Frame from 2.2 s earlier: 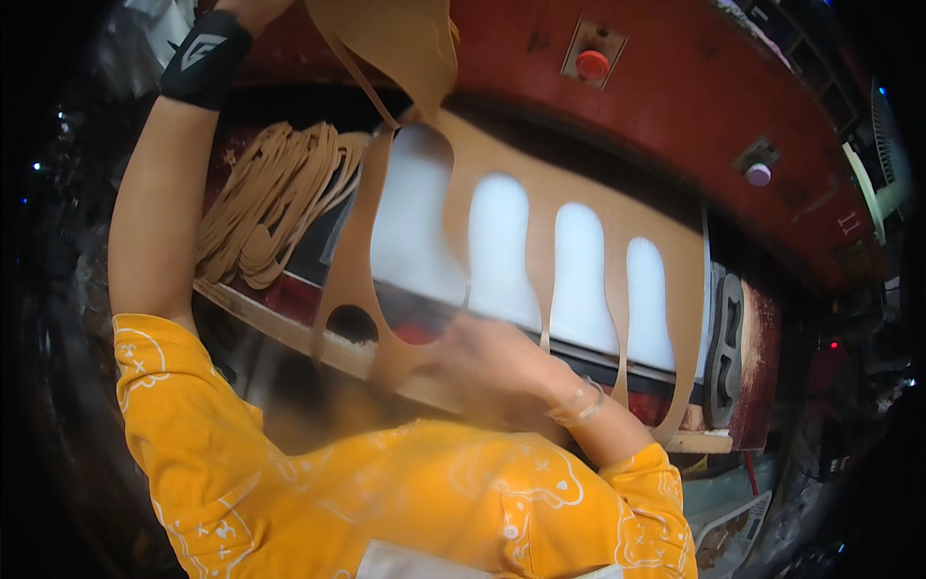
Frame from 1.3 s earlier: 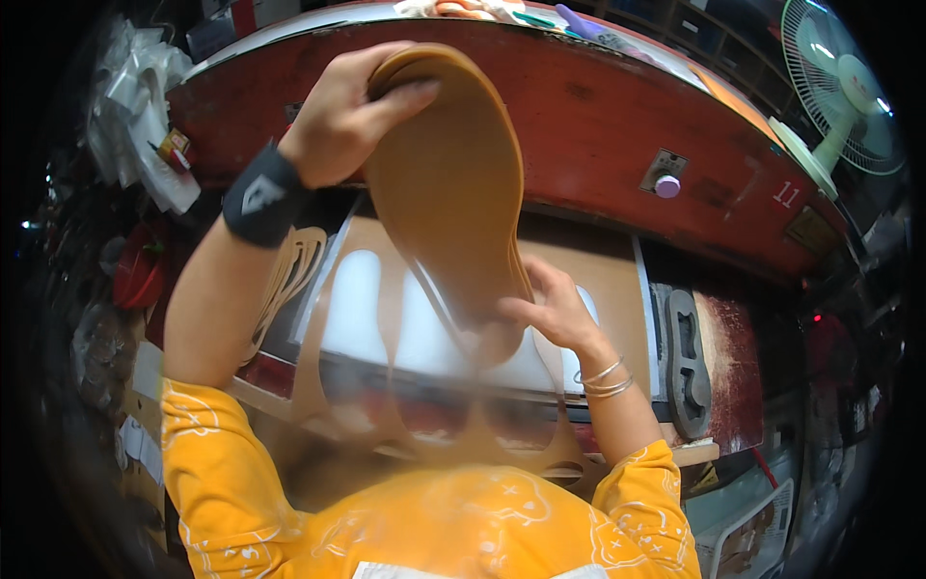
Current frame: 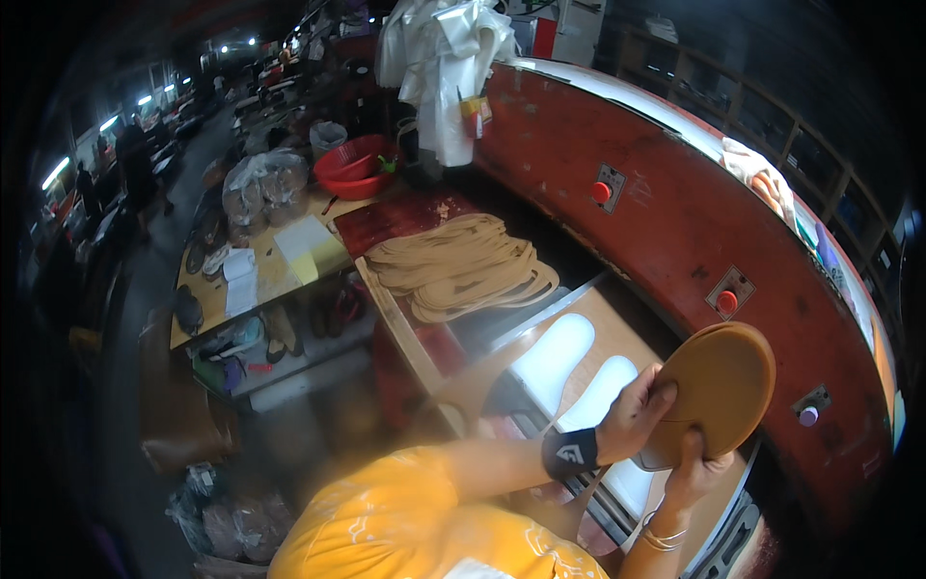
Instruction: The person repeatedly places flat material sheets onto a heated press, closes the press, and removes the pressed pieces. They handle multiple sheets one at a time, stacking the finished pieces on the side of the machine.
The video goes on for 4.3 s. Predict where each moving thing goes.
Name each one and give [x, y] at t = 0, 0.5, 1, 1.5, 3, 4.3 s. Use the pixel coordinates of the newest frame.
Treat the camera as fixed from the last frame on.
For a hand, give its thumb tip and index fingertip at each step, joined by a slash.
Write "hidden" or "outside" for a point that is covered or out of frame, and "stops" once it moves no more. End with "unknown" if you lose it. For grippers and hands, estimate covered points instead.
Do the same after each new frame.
large tan material sheet: [596, 373] [596, 373] [596, 373] [596, 373] [596, 373] [710, 412]
stack of tan shoe cutouts: [709, 394] [687, 424] [676, 395] [670, 418] [521, 274] [582, 251]
left hand: [673, 389]/[679, 381] [665, 427]/[685, 417] [650, 411]/[665, 418] [628, 431]/[645, 427] [520, 261]/[524, 244] [572, 287]/[579, 276]
right hand: [690, 435]/[700, 415] [699, 446]/[693, 406] [646, 451]/[711, 389] [680, 426]/[706, 390] [745, 573]/[750, 555] [688, 567]/[693, 558]

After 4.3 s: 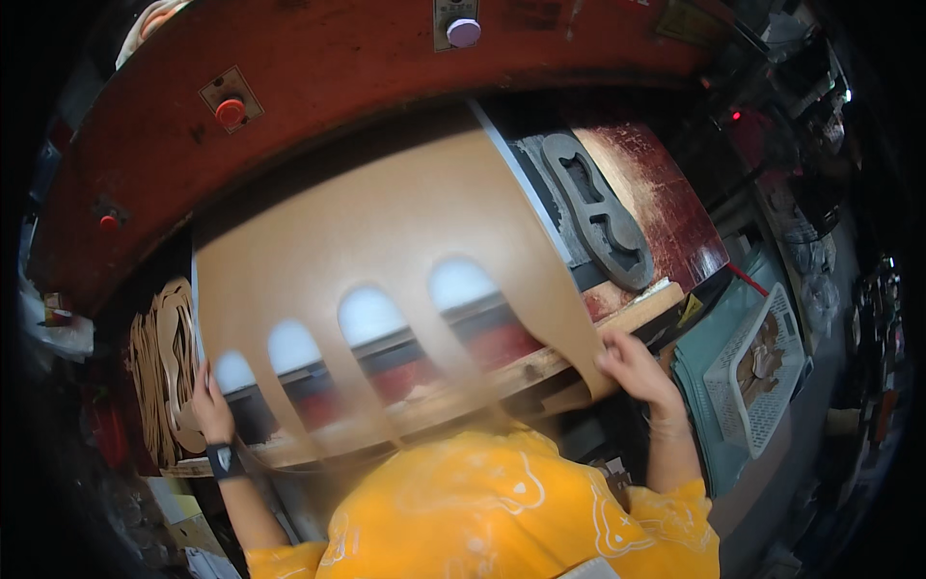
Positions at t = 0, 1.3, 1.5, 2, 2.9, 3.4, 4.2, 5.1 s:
large tan material sheet: [391, 268] [313, 295] [312, 302] [332, 318] [346, 297] stops
gray metal cutting die: [596, 210] [242, 262] [219, 257] [247, 270] [253, 302] [253, 302] [253, 302] [325, 222]
left hand: [210, 375]/[202, 356] [249, 348]/[231, 319] [250, 349]/[232, 319] [247, 351]/[227, 321] [294, 406]/[279, 395] [288, 390]/[267, 375] [296, 394]/[255, 360] [310, 407]/[268, 370]
right hand: [596, 357]/[590, 337] [301, 305]/[281, 252] [265, 301]/[245, 258] [325, 296]/[317, 236] [524, 53]/[595, 38] [439, 342]/[428, 315] [411, 323]/[399, 281] [362, 275]/[328, 233]

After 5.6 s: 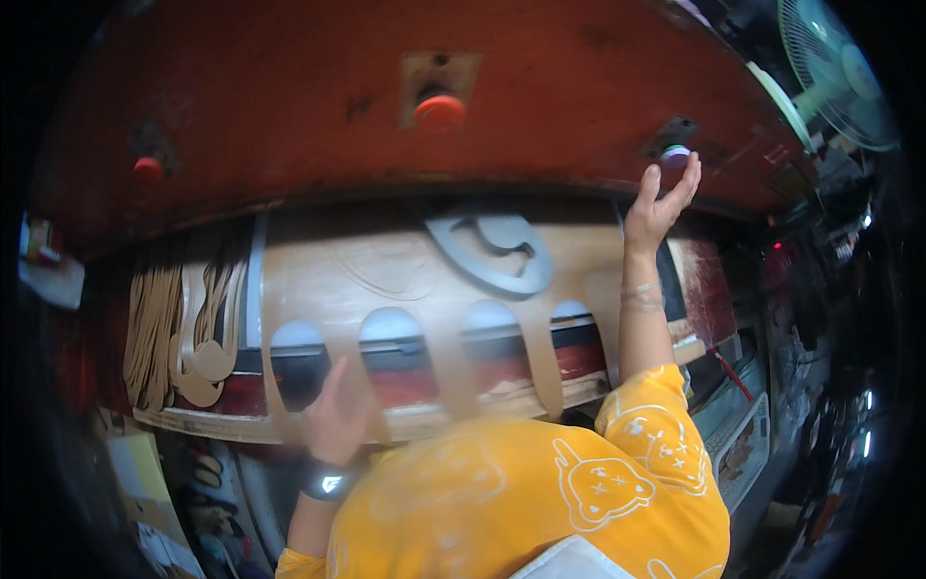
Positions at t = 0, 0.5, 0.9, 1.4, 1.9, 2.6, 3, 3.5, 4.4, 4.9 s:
gray metal cutting die: [492, 249] [492, 249] [492, 249] [492, 249] [462, 223] [587, 253] hidden hidden [555, 320] [655, 340]
left hand: [365, 396]/[341, 356] [348, 375]/[326, 340] [342, 370]/[321, 335] [351, 379]/[329, 343] [355, 402]/[335, 363] [343, 398]/[331, 367] [327, 376]/[320, 354] [317, 363]/[307, 337] [345, 495]/[336, 458] [276, 521]/[247, 500]
right hand: [647, 163]/[692, 150] [639, 293]/[667, 262] [531, 393]/[538, 347] [561, 346]/[557, 307] [498, 278]/[480, 216] [654, 191]/[698, 175] [689, 234]/[725, 222] [522, 380]/[529, 360] [535, 365]/[552, 301] [650, 386]/[664, 346]

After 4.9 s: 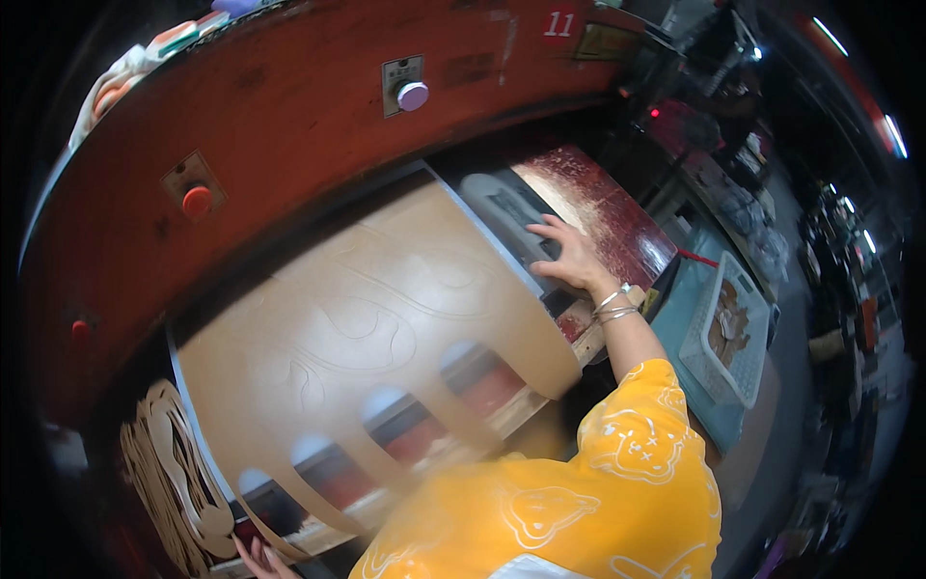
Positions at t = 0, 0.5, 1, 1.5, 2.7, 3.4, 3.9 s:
large tan material sheet: [369, 336] [394, 350] [405, 361] [406, 377] [337, 454] [334, 429] [366, 414]
gray metal cutting die: [514, 224] [549, 243] stops
second stack of tan shoe cutouts: [420, 275] [420, 275] [431, 323] [214, 242] [178, 369] [256, 390] [260, 388]
left hand: [260, 542]/[231, 530] [201, 495]/[195, 484] [492, 389]/[487, 357] [145, 237]/[164, 216] [245, 437]/[229, 379] [303, 448]/[300, 422] [342, 457]/[337, 424]
right hand: [537, 270]/[533, 228] [557, 356]/[557, 360] [531, 339]/[530, 352] [551, 346]/[555, 352] [389, 449]/[393, 446] [364, 444]/[362, 443] [372, 449]/[367, 442]

